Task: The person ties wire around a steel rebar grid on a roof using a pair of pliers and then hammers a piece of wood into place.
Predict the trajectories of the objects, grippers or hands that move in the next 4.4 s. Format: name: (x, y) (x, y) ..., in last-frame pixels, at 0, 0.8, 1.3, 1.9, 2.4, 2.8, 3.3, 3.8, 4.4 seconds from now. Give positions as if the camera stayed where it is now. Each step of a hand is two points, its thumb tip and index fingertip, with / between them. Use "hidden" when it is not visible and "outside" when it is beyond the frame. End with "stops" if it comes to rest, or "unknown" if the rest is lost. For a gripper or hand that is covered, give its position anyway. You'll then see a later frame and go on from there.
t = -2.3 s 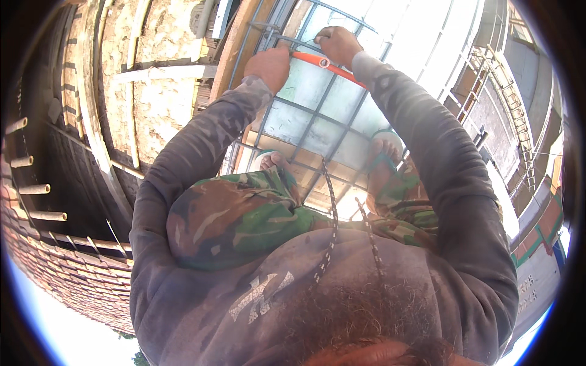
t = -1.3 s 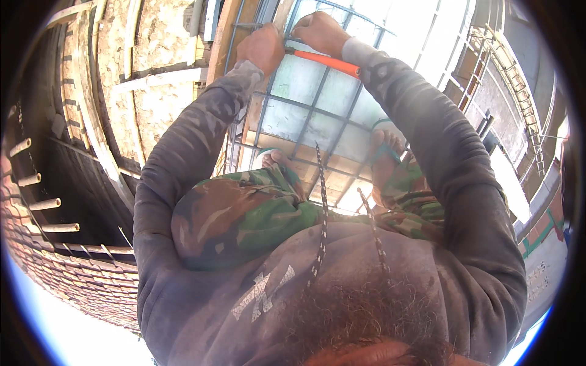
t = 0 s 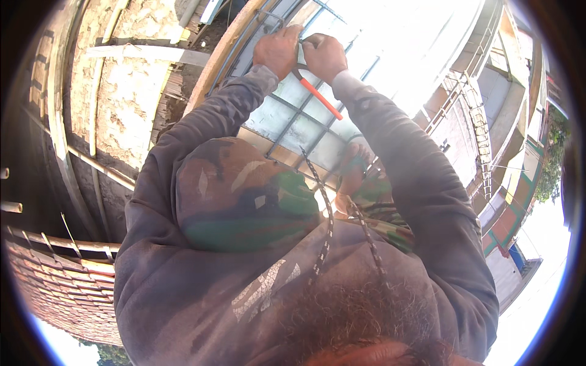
orange-handled pliers: (314, 88) (314, 88) (318, 83) (352, 38) (335, 27) (328, 26) (333, 42) (325, 41) (320, 22)
thin piece of tie wire: hidden (304, 34) (317, 41) hidden hidden hidden hidden hidden hidden
left hand: (297, 41)/(299, 29) (302, 41)/(301, 29) (299, 53)/(295, 42) (316, 40)/(328, 49) (328, 41)/(335, 44) (329, 40)/(336, 43) (318, 41)/(333, 44) (307, 42)/(329, 43) (316, 19)/(336, 24)
right hand: (306, 44)/(305, 46) (310, 43)/(313, 43) (327, 100)/(330, 76) (378, 53)/(371, 43) (357, 24)/(346, 22) (353, 19)/(349, 16) (359, 57)/(360, 44) (341, 57)/(363, 52) (346, 14)/(344, 5)

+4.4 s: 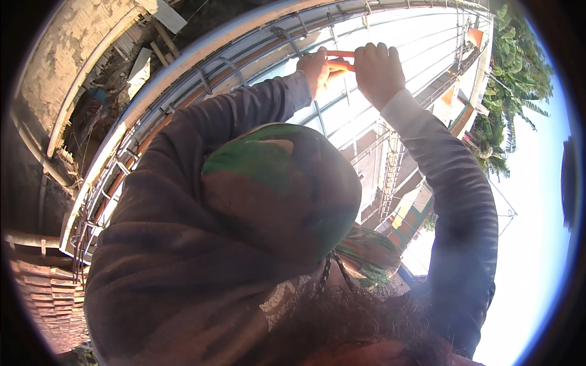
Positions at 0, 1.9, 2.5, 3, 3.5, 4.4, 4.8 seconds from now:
orange-handled pliers: (342, 59) (255, 137) stops
thin piece of tie wire: hidden hidden (310, 127) (305, 125) (310, 115) (318, 98) (316, 100)
left hand: (325, 47)/(333, 58) (416, 120)/(424, 119) (317, 84)/(310, 77) (314, 79)/(303, 66) (311, 80)/(299, 68) (311, 80)/(303, 71) (314, 83)/(305, 75)
right hand: (361, 64)/(364, 56) (401, 128)/(393, 135) (316, 148)/(308, 142) (314, 144)/(310, 143) (352, 136)/(351, 140) (322, 110)/(321, 104) (322, 110)/(323, 105)

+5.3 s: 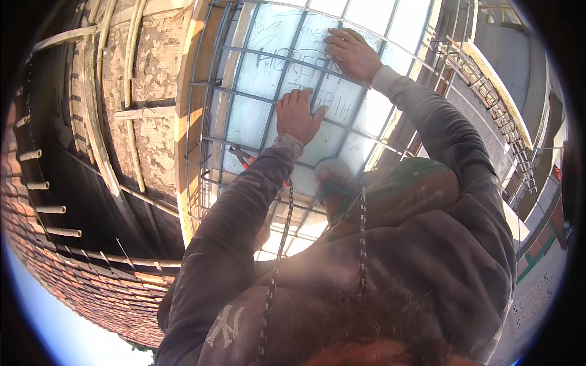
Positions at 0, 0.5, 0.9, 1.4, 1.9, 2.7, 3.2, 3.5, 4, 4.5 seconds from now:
thin piece of tie wire: hidden hidden hidden hidden (338, 94) (310, 121) (283, 90) (285, 68) hidden hidden
left hand: (320, 107)/(307, 91) (329, 121)/(320, 99) (307, 129)/(304, 107) (252, 137)/(237, 134) (310, 141)/(302, 129) (300, 104)/(301, 100) (288, 107)/(286, 102) (288, 88)/(287, 85) (355, 107)/(365, 117) (109, 36)/(126, 31)
right hand: (332, 54)/(328, 48) (342, 53)/(337, 50) (343, 52)/(337, 48) (334, 49)/(330, 43) (348, 112)/(349, 111) (325, 139)/(330, 142) (417, 184)/(420, 186) (421, 181)/(414, 184) (355, 137)/(343, 143) (419, 218)/(403, 170)

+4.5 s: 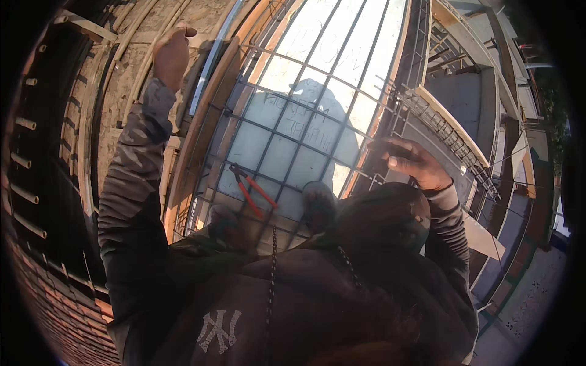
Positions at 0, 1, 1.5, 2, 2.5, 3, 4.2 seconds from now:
left hand: (192, 33)/(200, 39) (146, 326)/(146, 321) (147, 198)/(155, 213) (157, 25)/(160, 41) outside outside (457, 7)/(466, 13)
right hand: (393, 167)/(377, 153) (469, 267)/(458, 272) (488, 235)/(479, 239) (518, 148)/(508, 156) (493, 109)/(487, 118) unknown

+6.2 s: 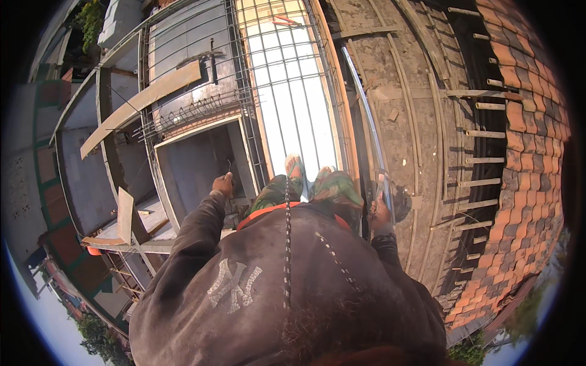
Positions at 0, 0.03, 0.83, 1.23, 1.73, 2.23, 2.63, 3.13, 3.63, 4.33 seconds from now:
claw hammer with wooden handle: (380, 190) (378, 188) (364, 98) (301, 94) (288, 82) (288, 86) (316, 88) (288, 88) (290, 88) (365, 121)
left hand: (228, 173)/(231, 183) (227, 171)/(230, 182) (264, 122)/(264, 130) (267, 130)/(265, 139) (268, 132)/(264, 141) (266, 134)/(263, 142) (268, 130)/(266, 138) (267, 132)/(265, 139) (266, 133)/(263, 141) (230, 104)/(233, 115)
right hand: (379, 194)/(373, 202) (378, 191)/(372, 200) (360, 88)/(357, 95) (300, 80)/(297, 88) (288, 72)/(285, 78) (285, 78)/(283, 82) (298, 79)/(294, 86) (288, 81)/(286, 86) (286, 80)/(285, 85) (350, 113)/(350, 117)

